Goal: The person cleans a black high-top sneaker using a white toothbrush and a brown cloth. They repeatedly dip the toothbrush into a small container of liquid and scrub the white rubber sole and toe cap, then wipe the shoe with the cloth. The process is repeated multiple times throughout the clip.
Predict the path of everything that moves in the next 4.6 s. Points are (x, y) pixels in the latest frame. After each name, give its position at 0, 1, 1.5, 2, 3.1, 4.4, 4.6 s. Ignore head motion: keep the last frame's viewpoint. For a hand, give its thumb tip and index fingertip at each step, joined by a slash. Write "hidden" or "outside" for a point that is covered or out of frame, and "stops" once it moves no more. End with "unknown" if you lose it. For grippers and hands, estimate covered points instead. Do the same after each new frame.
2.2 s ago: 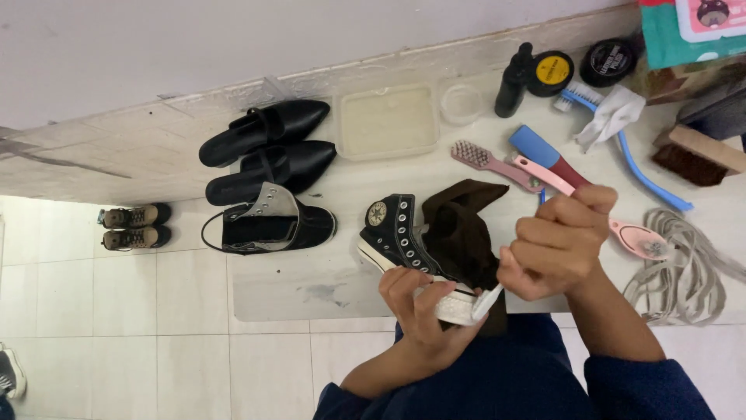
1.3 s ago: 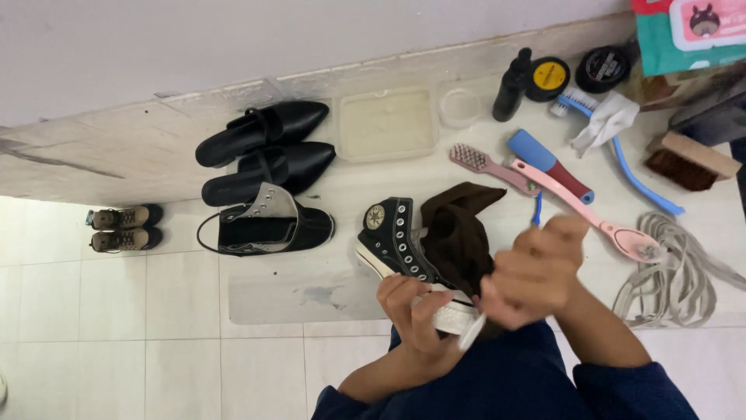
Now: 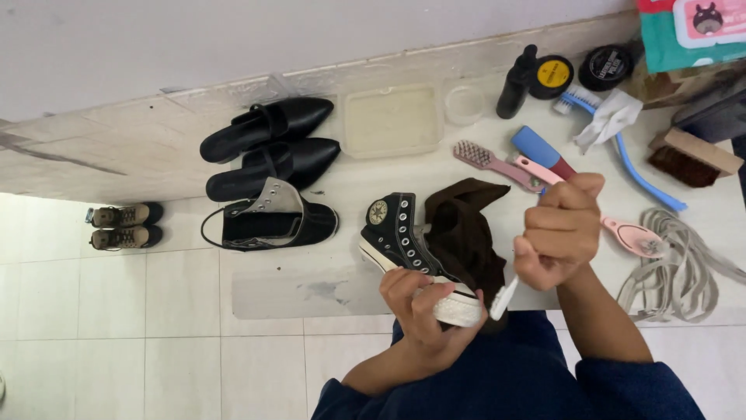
black high-top sneaker: (411, 257) (416, 253) (415, 253) (418, 254) (414, 254) (394, 260) (382, 251)
white toothbrush: (511, 288) (498, 289) (476, 327) (497, 298) (474, 328) (482, 231) (467, 246)
left hand: (476, 287)/(448, 288) (488, 297)/(469, 291) (467, 290)/(461, 302) (498, 299)/(470, 291) (462, 293)/(454, 305) (447, 284)/(372, 288) (430, 269)/(343, 266)
right hand: (523, 235)/(545, 251) (500, 230)/(539, 260) (468, 277)/(504, 291) (497, 240)/(532, 268) (465, 272)/(497, 290) (488, 243)/(480, 239) (454, 271)/(469, 237)

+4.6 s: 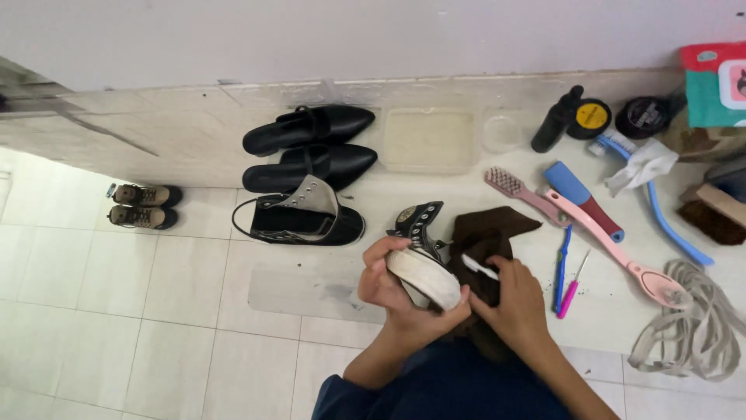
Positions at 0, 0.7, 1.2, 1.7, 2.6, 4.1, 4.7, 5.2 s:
black high-top sneaker: (420, 257) (391, 252) (420, 297) (390, 301) (407, 276) (409, 303) (453, 310) (460, 324)
white toothbrush: (486, 271) (472, 250) (530, 213) (520, 225) (441, 134) (458, 221) (500, 127) (526, 128)
brown cloth: (484, 257) (444, 303) (463, 292) (471, 281) (478, 293) (479, 290) (444, 263) (444, 263)
left hand: (461, 282)/(384, 265) (503, 315)/(419, 286) (478, 314)/(377, 300) (420, 325)/(323, 301) (428, 291)/(378, 232) (346, 290)/(358, 222) (391, 278)/(423, 227) (405, 279)/(423, 242)
right hand: (470, 293)/(489, 262) (434, 293)/(440, 260) (493, 236)/(496, 232) (504, 248)/(534, 230) (464, 142)/(453, 138) (449, 259)/(450, 239) (530, 153)/(525, 137) (558, 161)/(547, 140)

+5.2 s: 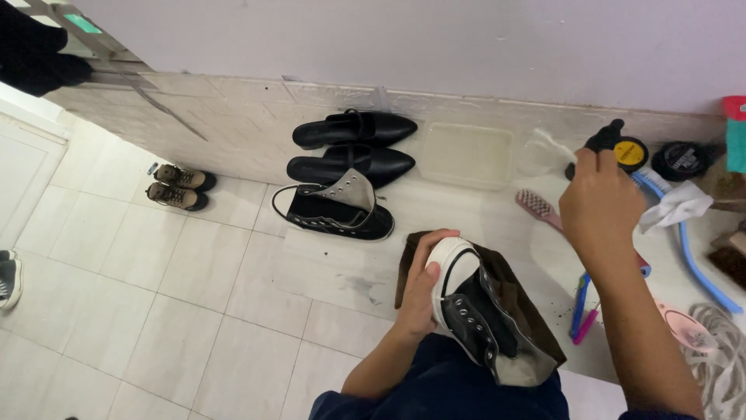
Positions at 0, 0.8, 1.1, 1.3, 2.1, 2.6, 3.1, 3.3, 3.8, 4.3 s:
black high-top sneaker: (484, 315) (503, 342) (524, 343) (527, 345) (531, 341) (525, 342) (522, 338) (522, 335) stops
white toothbrush: (564, 152) (560, 232) (531, 290) (534, 282) (537, 282) (535, 281) (531, 281) (529, 283) (515, 290) (502, 297)
left hand: (438, 264)/(457, 236) (450, 292)/(486, 273) (481, 305)/(500, 284) (486, 301)/(507, 287) (491, 297)/(510, 287) (487, 301)/(507, 290) (484, 297)/(507, 287) (484, 296)/(506, 286) (472, 293)/(497, 284) (470, 299)/(496, 288)
right hand: (592, 186)/(583, 165) (579, 225)/(567, 229) (534, 251)/(557, 278) (545, 250)/(566, 273) (554, 248)/(568, 268) (553, 243)/(567, 265) (547, 243)/(562, 265) (547, 245)/(562, 268) (520, 261)/(542, 280) (511, 263)/(528, 288)

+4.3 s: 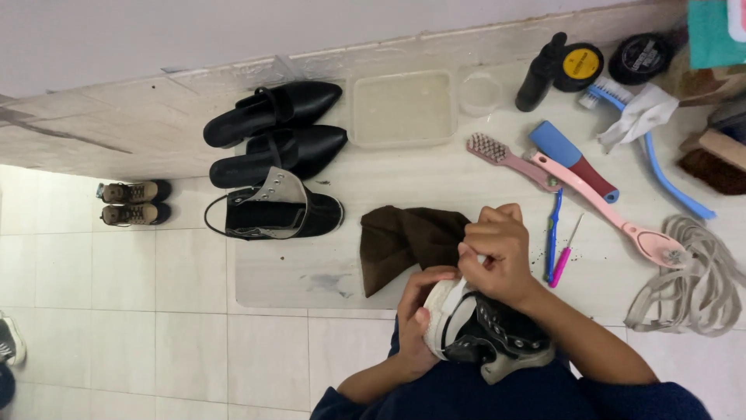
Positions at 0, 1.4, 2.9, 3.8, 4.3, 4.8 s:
black high-top sneaker: (480, 330) (379, 309) (435, 321) (422, 271) (408, 266) (399, 264)
white toothbrush: (462, 285) (554, 236) (499, 296) (438, 106) (433, 115) (497, 79)
brown cloth: (417, 243) (474, 263) stops
left hand: (421, 310)/(451, 279) (302, 275)/(338, 238) (373, 257)/(403, 233) (444, 188)/(456, 192) (432, 185)/(454, 192) (429, 186)/(455, 194)
right hand: (466, 243)/(488, 268) (477, 237)/(505, 241) (452, 315)/(448, 296) (466, 111)/(457, 109) (450, 116)/(450, 117) (509, 81)/(505, 76)

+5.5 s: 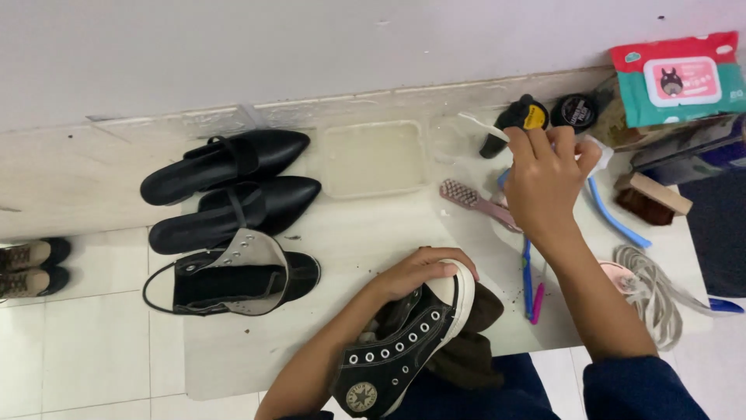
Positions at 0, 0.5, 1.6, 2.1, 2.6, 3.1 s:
black high-top sneaker: (410, 342) (408, 332) (410, 324) (410, 319) (403, 329) (398, 324)
white toothbrush: (492, 129) (487, 260) (471, 287) (478, 255) (464, 278) (459, 277)
left hand: (458, 267)/(479, 270) (461, 261)/(474, 268) (459, 255)/(470, 266) (457, 252)/(468, 265) (443, 252)/(459, 268) (438, 247)/(450, 271)
right hand: (527, 141)/(510, 136) (470, 246)/(500, 240) (463, 271)/(485, 276) (477, 250)/(498, 260) (472, 238)/(488, 247) (473, 220)/(482, 233)

